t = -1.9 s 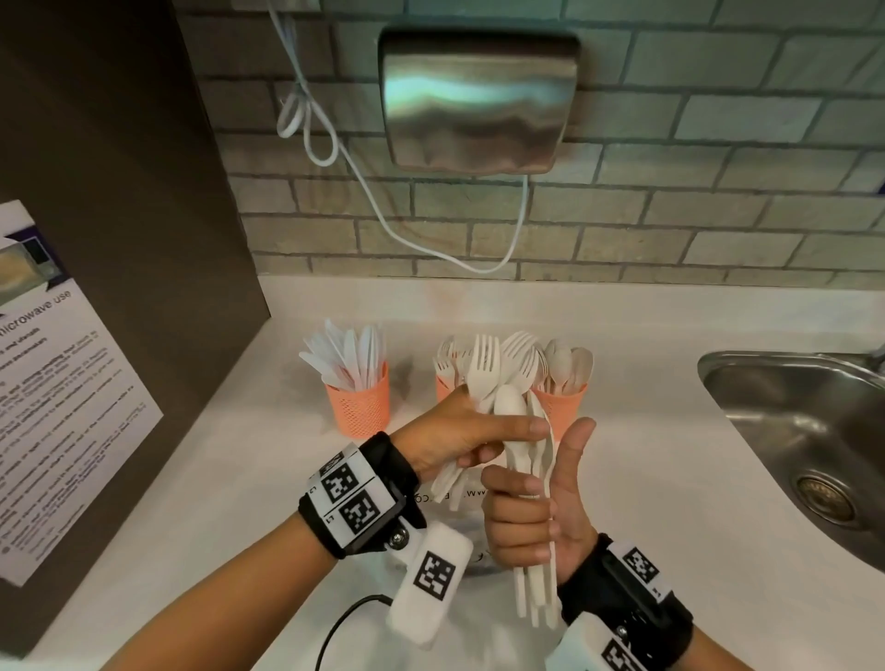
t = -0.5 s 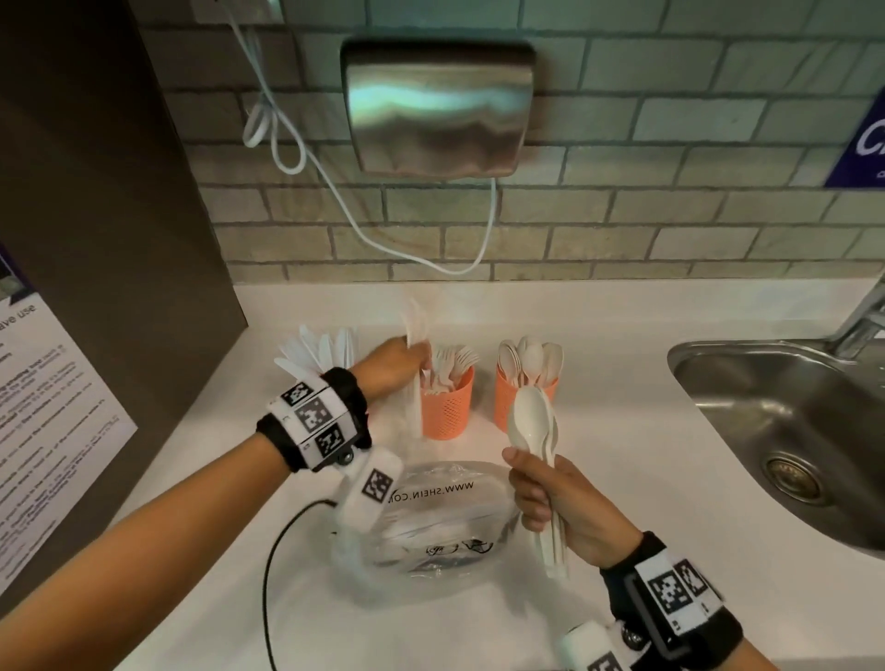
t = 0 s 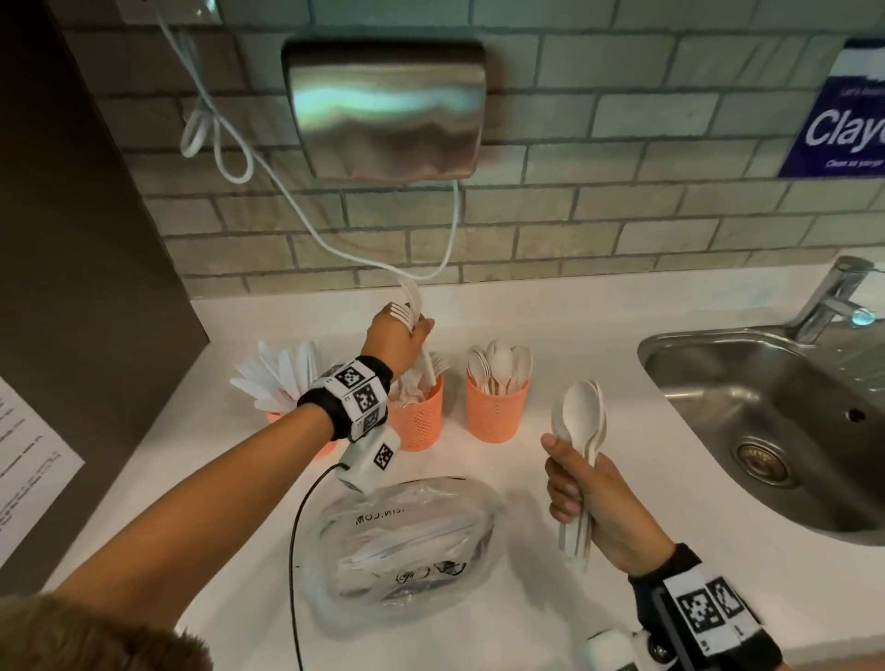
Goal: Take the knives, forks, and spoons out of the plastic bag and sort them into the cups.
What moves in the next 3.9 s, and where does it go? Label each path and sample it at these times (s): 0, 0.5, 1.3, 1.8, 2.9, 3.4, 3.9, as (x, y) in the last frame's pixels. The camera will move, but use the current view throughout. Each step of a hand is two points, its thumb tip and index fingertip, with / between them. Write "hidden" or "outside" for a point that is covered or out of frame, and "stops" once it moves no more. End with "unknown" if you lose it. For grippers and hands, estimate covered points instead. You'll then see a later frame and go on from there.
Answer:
bunch of white plastic forks: (413, 336) (420, 366) (418, 380) hidden hidden hidden hidden
bunch of white plastic spoons: (579, 468) (574, 462) (558, 451) (552, 445) (554, 368) hidden hidden
left hand: (430, 318)/(420, 329) (442, 355)/(422, 359) (421, 339)/(416, 342) (412, 417)/(427, 364) (432, 342)/(424, 314) unknown
right hand: (541, 437)/(571, 469) (536, 432)/(567, 465) (522, 425)/(551, 456) (516, 417)/(547, 449) (525, 343)/(530, 372) unknown

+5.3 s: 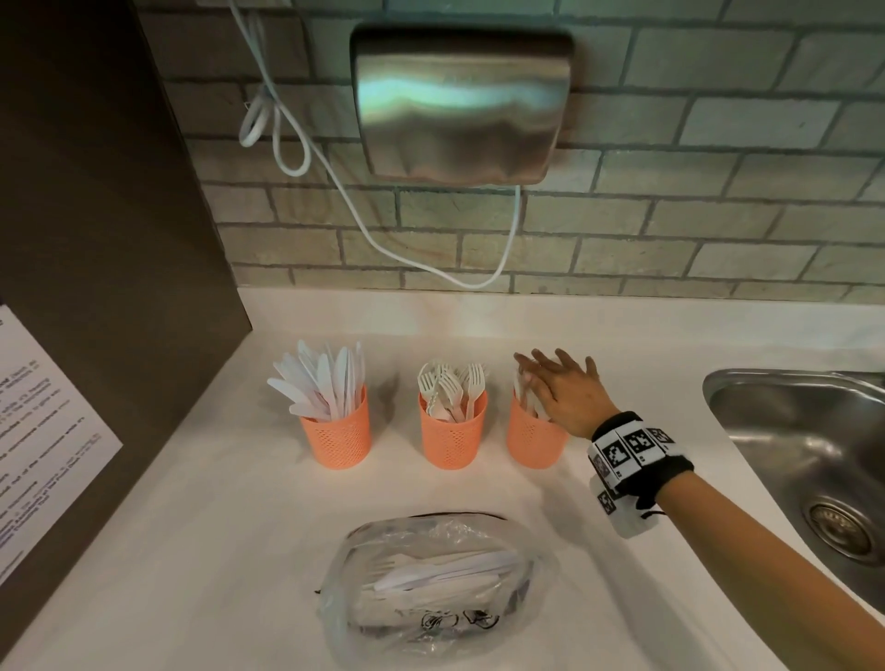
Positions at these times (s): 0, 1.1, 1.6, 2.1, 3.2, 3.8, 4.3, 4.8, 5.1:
bunch of mixed white plastic cutlery: (440, 577) hidden hidden hidden (511, 469) (526, 459) (486, 455) (482, 430) (447, 443)
clear printed plastic bag: (433, 585) hidden hidden hidden (431, 550) (421, 619) stops

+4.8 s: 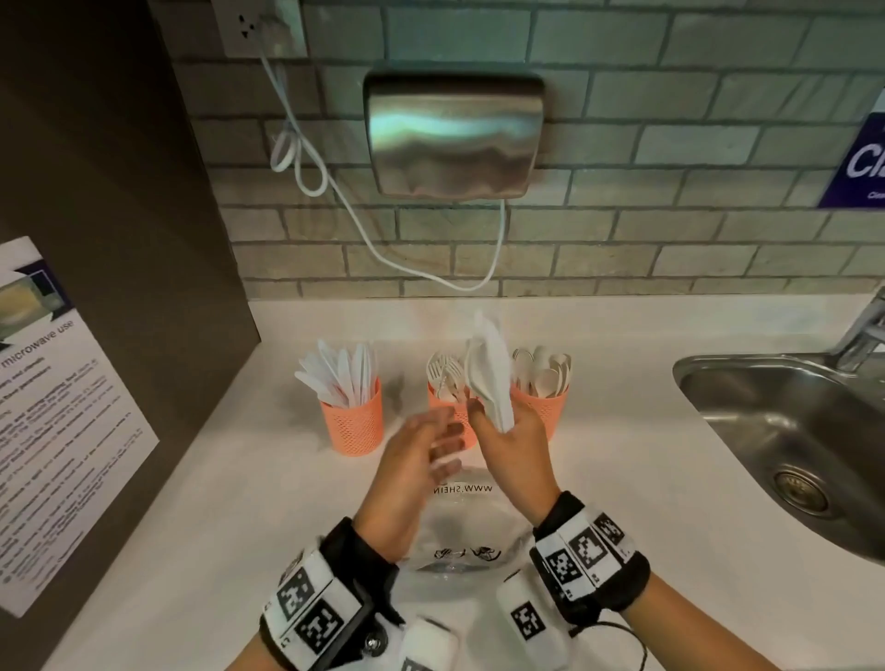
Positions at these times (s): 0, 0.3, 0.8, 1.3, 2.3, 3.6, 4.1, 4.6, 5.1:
bunch of mixed white plastic cutlery: (492, 390) (464, 402) (474, 461) (496, 432) (507, 462) (499, 456) (499, 463) (491, 484) (515, 476)
bunch of white plastic knives: hidden hidden hidden hidden (406, 408) (436, 402) (426, 403) (416, 416) (350, 340)
left hand: (447, 412)/(461, 409) (495, 395)/(452, 362) (481, 408)/(489, 399) (471, 386)/(478, 388) (409, 359)/(419, 365) (476, 396)/(477, 386) (468, 367)/(462, 384) (434, 381)/(443, 388) (354, 310)/(375, 344)
right hand: (471, 400)/(465, 401) (466, 423)/(477, 410) (451, 501)/(450, 493) (471, 434)/(468, 451) (485, 447)/(477, 478) (485, 465)/(456, 472) (484, 463)/(466, 486) (466, 474)/(462, 497) (504, 447)/(481, 478)

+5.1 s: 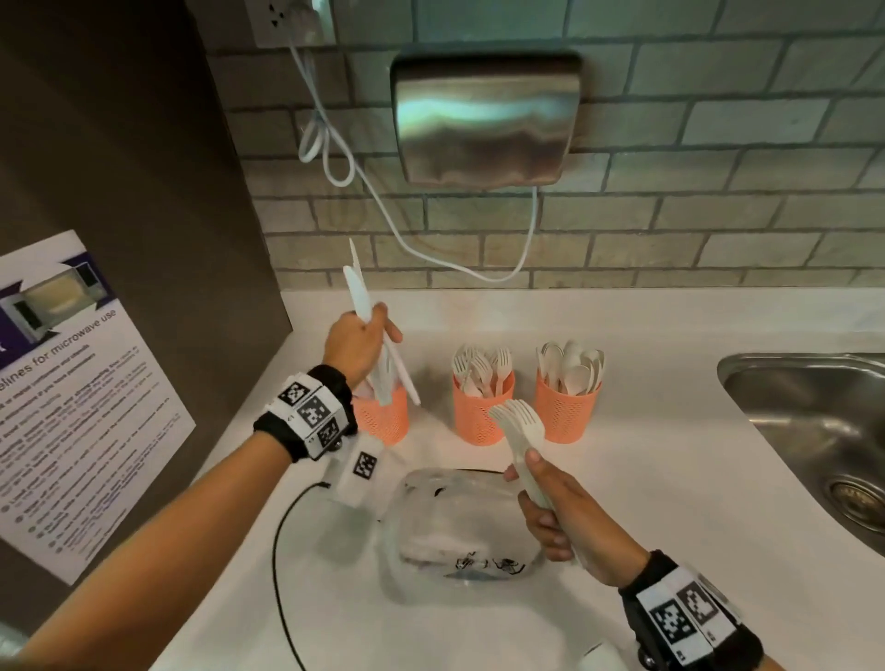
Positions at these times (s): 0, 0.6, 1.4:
bunch of mixed white plastic cutlery: (539, 477) (553, 464) (557, 463)
bunch of white plastic knives: (373, 332) (381, 355) hidden
left hand: (378, 303)/(398, 336) (393, 357)/(379, 353) (397, 358)/(381, 344)
right hand: (528, 447)/(504, 478) (555, 435)/(524, 461) (538, 424)/(525, 453)

